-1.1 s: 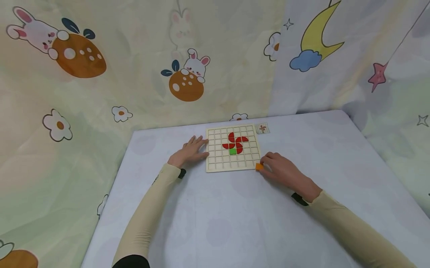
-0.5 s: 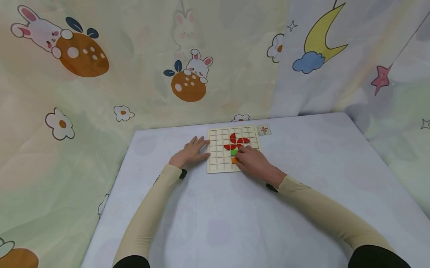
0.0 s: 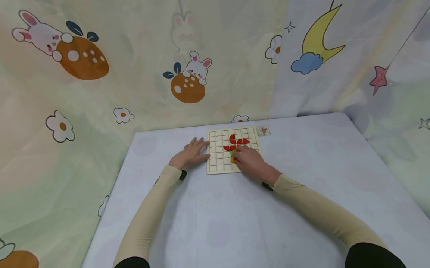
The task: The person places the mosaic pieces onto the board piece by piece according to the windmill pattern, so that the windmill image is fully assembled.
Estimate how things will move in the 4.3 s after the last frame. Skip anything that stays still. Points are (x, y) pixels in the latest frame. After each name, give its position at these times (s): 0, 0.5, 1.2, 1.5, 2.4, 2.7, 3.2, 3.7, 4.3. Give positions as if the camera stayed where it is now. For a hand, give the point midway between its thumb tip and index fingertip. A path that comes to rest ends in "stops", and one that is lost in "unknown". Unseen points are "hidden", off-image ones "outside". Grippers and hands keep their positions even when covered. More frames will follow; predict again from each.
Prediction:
green square mosaic tile: hidden hidden hidden hidden (291, 185) (290, 184) (273, 176) (248, 169) (237, 167)
right hand: (236, 161) (237, 163) (239, 162) (254, 166) (294, 189) (294, 188) (276, 180) (249, 171) (238, 169)

